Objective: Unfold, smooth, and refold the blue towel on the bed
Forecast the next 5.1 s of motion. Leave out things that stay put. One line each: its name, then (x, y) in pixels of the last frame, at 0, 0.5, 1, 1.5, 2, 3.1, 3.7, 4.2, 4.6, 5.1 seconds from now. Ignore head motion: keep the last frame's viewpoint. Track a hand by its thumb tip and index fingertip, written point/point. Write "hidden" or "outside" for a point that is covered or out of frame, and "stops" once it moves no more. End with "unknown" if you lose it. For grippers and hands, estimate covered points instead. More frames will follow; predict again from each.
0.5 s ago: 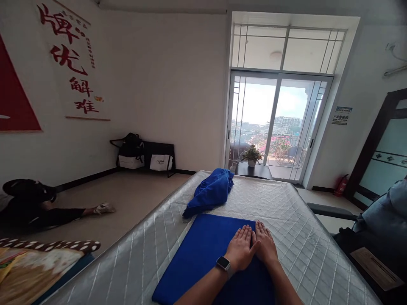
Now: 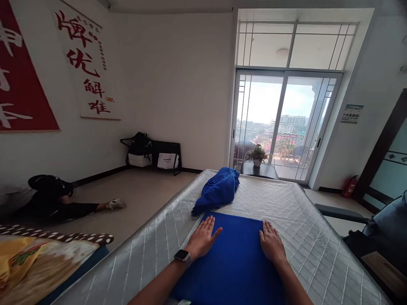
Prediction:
left hand: (220, 230)/(215, 219) (215, 230)/(209, 218) (215, 230)/(209, 218) (216, 230)/(209, 219) (267, 231)/(267, 226) (217, 221)/(212, 212) (218, 220)/(212, 212) (218, 221)/(213, 212) (220, 222)/(215, 212) (262, 252)/(261, 235)
right hand: (261, 233)/(263, 222) (261, 232)/(264, 222) (258, 233)/(262, 221) (258, 234)/(263, 223) (260, 238)/(261, 225) (257, 234)/(263, 223) (258, 235)/(263, 225) (257, 244)/(263, 233) (257, 244)/(263, 232) (259, 248)/(261, 234)

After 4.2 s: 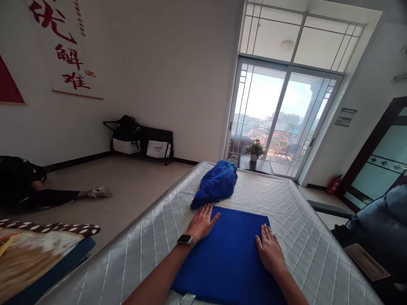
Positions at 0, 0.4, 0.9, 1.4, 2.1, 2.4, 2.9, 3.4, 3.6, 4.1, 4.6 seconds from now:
left hand: (219, 215)/(213, 206) (222, 216)/(216, 206) (264, 246)/(261, 230) (217, 238)/(214, 221) (215, 236)/(211, 220) (216, 237)/(211, 220) (216, 238)/(211, 220) (275, 270)/(273, 245) (262, 267)/(261, 243) (206, 266)/(205, 239) (207, 265)/(205, 240)
right hand: (258, 238)/(263, 227) (258, 239)/(263, 227) (260, 242)/(261, 228) (258, 239)/(263, 227) (258, 239)/(263, 227) (260, 248)/(264, 233) (259, 259)/(265, 243) (264, 265)/(262, 245) (264, 262)/(264, 244) (261, 260)/(265, 244) (262, 283)/(265, 263)

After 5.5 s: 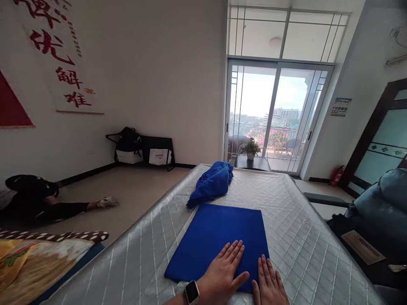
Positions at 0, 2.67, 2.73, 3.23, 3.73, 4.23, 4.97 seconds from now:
blue towel with white tag: (220, 240) hidden (265, 240) (268, 167) (262, 186) stops

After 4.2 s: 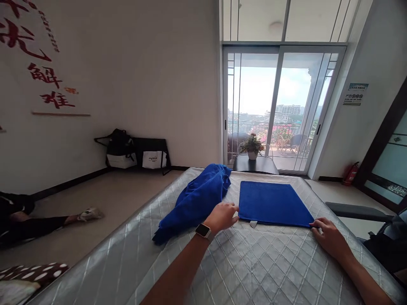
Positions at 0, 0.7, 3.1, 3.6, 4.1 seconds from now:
blue towel: hidden (198, 195) outside hidden outside
left hand: (238, 217)/(238, 215) (194, 188)/(196, 189) (35, 284)/(80, 257) unknown

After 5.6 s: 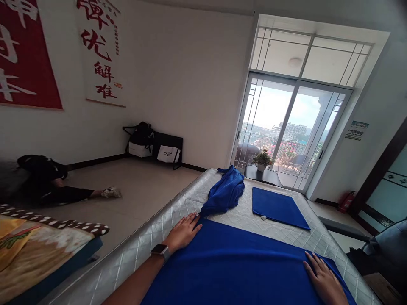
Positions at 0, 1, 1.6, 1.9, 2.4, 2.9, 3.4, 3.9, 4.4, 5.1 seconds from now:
left hand: (201, 226)/(201, 216) (200, 225)/(199, 215) (200, 226)/(199, 215) (200, 225)/(199, 214) (189, 219)/(195, 218) (187, 219)/(192, 220) (187, 222)/(194, 218) (194, 222)/(198, 217) (192, 227)/(198, 219) (198, 224)/(198, 216)
right hand: (307, 269)/(307, 255) (209, 238)/(213, 225) (295, 263)/(293, 249) (326, 273)/(323, 261) (330, 273)/(328, 261) (304, 257)/(305, 247) (196, 231)/(195, 225) (194, 230)/(196, 219) (196, 229)/(199, 218) (205, 230)/(212, 219)

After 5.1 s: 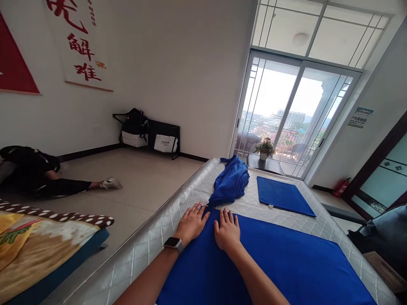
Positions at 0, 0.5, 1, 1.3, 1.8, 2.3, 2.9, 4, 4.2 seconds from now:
left hand: (207, 216)/(206, 207) (207, 217)/(206, 207) (205, 218)/(206, 209) (205, 217)/(204, 207) (200, 222)/(205, 215) (215, 221)/(210, 209) (214, 222)/(210, 209) stops
right hand: (216, 221)/(221, 210) (267, 234)/(270, 223) (322, 252)/(319, 240) (326, 250)/(326, 240) (326, 250)/(325, 240) (293, 248)/(293, 234) (312, 249)/(310, 240) (301, 246)/(299, 234) (323, 251)/(320, 240)

